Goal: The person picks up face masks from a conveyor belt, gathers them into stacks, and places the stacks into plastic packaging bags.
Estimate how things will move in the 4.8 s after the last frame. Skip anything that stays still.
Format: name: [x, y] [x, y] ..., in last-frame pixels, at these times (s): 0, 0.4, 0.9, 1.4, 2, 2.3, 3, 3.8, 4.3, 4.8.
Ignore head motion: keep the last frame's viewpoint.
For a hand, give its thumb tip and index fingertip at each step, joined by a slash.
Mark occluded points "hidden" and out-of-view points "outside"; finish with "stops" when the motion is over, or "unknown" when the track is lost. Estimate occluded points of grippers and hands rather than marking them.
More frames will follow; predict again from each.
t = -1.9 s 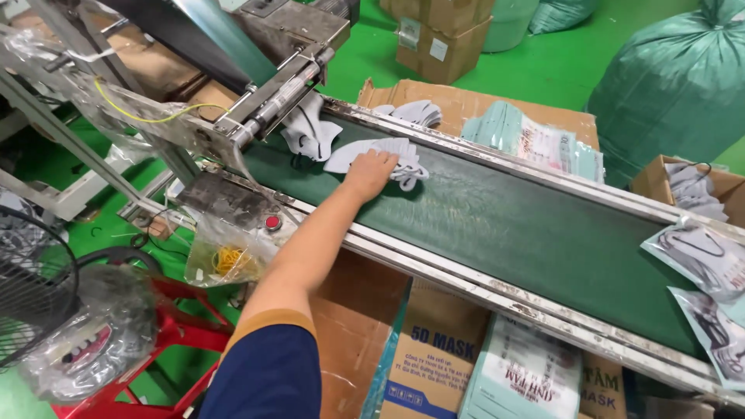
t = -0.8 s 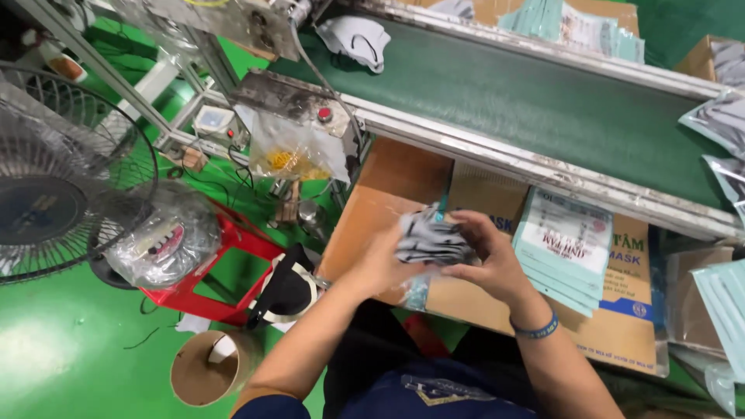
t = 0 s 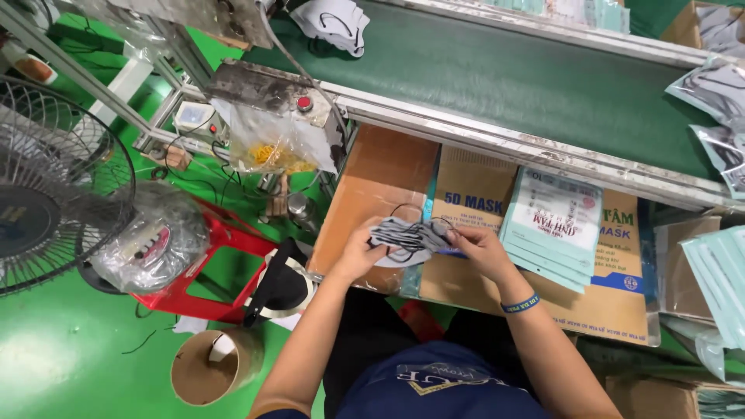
stack of grey face masks: [407, 239] [418, 236] [415, 256] [439, 228] [449, 276] [501, 315] [500, 317] [535, 276] [529, 324] [501, 316]
teal printed plastic bag: [553, 218] [553, 218] [553, 218] [553, 218] [557, 218] [535, 228] [537, 240] [532, 268] [532, 318] [505, 308]
left hand: [391, 248]/[396, 235] [403, 250]/[403, 226] [408, 260]/[409, 216] [424, 256]/[415, 204] [440, 277]/[458, 253] [496, 314]/[498, 292] [494, 314]/[499, 289] [497, 296]/[510, 286] [530, 305]/[527, 265] [491, 295]/[480, 287]
right hand: [450, 240]/[443, 233] [464, 219]/[457, 220] [427, 260]/[424, 228] [437, 254]/[435, 233] [547, 259]/[546, 244] [521, 267]/[523, 259] [527, 246]/[520, 231] [494, 314]/[494, 273] [536, 309]/[529, 298] [533, 311]/[529, 295]

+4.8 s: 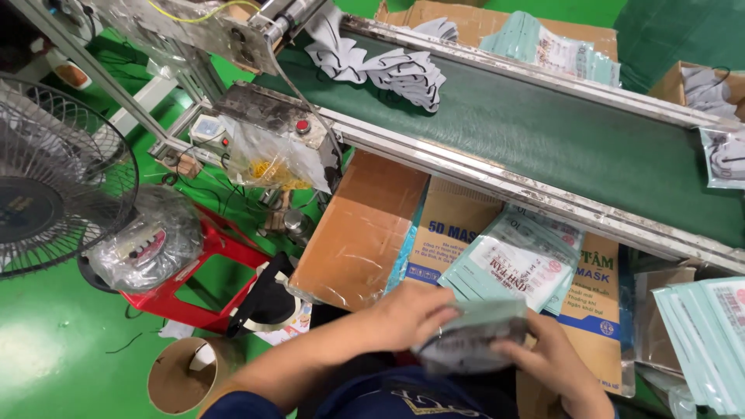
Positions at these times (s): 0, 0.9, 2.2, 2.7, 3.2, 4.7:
stack of grey face masks: [468, 347] [662, 174] stops
stack of grey face masks: [406, 77] [408, 74] [390, 271] [430, 277] [449, 323] [516, 281]
teal printed plastic bag: [471, 339] [674, 175] stops
left hand: [455, 323]/[445, 314] [417, 81]/[429, 71] [394, 298]/[390, 249] [406, 311]/[413, 265] [434, 322]/[461, 274] [476, 293]/[488, 286]
right hand: [501, 345]/[498, 328] [606, 312]/[606, 303] [392, 293]/[396, 265] [419, 299]/[420, 282] [499, 284]/[504, 287] [465, 315]/[467, 282]

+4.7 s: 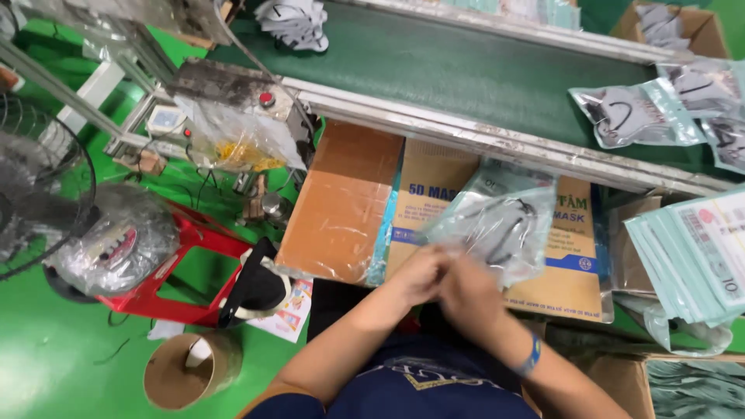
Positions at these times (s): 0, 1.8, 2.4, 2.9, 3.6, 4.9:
stack of grey face masks: [495, 236] [614, 125] stops
stack of grey face masks: [293, 23] [361, 31] [443, 167] [366, 232] [371, 247] [445, 283]
teal printed plastic bag: [495, 233] [605, 126] stops
left hand: [458, 255]/[469, 246] [386, 60]/[398, 35] [435, 189]/[415, 139] [371, 262]/[361, 211] [376, 264]/[356, 207] [416, 285]/[438, 238]
right hand: [450, 276]/[448, 245] [565, 251]/[564, 247] [436, 205]/[455, 163] [384, 249]/[384, 219] [386, 264]/[385, 245] [480, 255]/[487, 252]

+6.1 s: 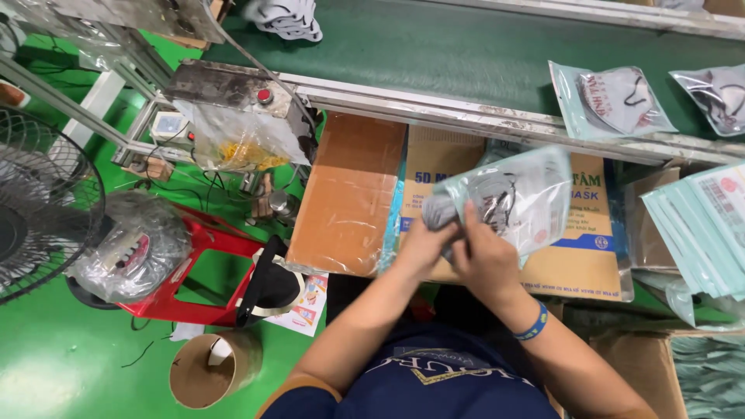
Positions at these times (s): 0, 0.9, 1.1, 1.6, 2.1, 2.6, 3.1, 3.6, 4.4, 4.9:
stack of grey face masks: [471, 209] [478, 317] [477, 320] [497, 320] [475, 328] [537, 200] [646, 70] stops
stack of grey face masks: [285, 17] [285, 17] [285, 17] [285, 17] [285, 17] [285, 17] [354, 19] outside [358, 206] [366, 225]
teal printed plastic bag: [509, 204] [479, 307] [479, 312] [496, 309] [468, 320] [533, 181] [651, 76] stops
left hand: [454, 230]/[457, 216] [458, 296]/[456, 281] [458, 295]/[448, 289] [444, 302]/[424, 300] [443, 314]/[440, 304] [414, 217]/[410, 179] [355, 55]/outside [385, 20]/outside [366, 243]/[350, 201] [351, 244]/[346, 217]
right hand: [462, 240]/[472, 201] [490, 292]/[488, 285] [503, 292]/[496, 284] [535, 286]/[531, 284] [489, 306]/[485, 302] [576, 220]/[585, 196] [589, 203]/[614, 182] [530, 202]/[538, 182] [382, 256]/[380, 199] [389, 239]/[387, 215]

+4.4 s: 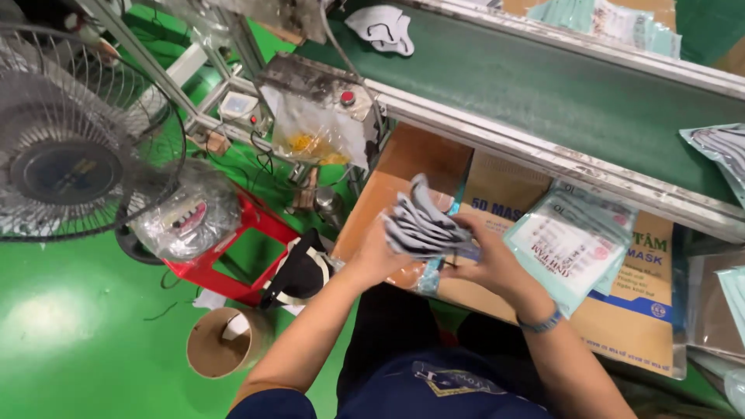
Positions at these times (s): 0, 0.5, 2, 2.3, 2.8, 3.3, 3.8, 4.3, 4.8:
stack of grey face masks: [424, 223] [422, 243] [418, 238] [515, 325] [519, 296] [497, 261] [518, 255] [535, 272] [532, 331]
teal printed plastic bag: [563, 250] [563, 250] [555, 243] [558, 236] [567, 244] [593, 258] [559, 253] [546, 274] [524, 324]
left hand: [425, 261]/[416, 217] [403, 258]/[403, 231] [419, 253]/[424, 235] [494, 320]/[516, 280] [497, 296]/[513, 280] [494, 259]/[491, 248] [501, 279]/[510, 263] [511, 298]/[525, 294] [527, 342]/[525, 333]
right hand: [440, 277]/[449, 222] [443, 261]/[445, 238] [523, 280]/[524, 268] [534, 277]/[542, 272] [557, 257]/[547, 247] [521, 258]/[532, 235] [511, 284]/[527, 249] [520, 301]/[530, 269] [536, 335]/[527, 300]

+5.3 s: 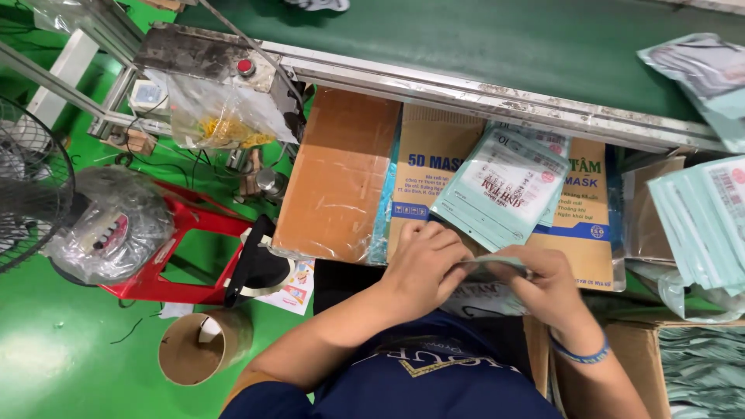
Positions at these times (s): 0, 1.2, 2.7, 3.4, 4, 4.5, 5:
stack of grey face masks: [487, 293] [642, 52] stops
stack of grey face masks: [317, 5] outside [348, 199] [329, 192] [336, 204] [360, 229] [396, 220]
teal printed plastic bag: [489, 285] [644, 54] stops
left hand: [464, 270]/[464, 262] [357, 5]/outside [358, 226]/[346, 184] [348, 222]/[348, 200] [345, 216]/[347, 198] [371, 233]/[362, 190] [383, 250]/[390, 223]
right hand: [499, 269]/[493, 260] [617, 187]/[617, 177] [374, 226]/[376, 181] [387, 217]/[384, 197] [402, 190]/[397, 157] [386, 238]/[384, 202] [442, 236]/[442, 220]

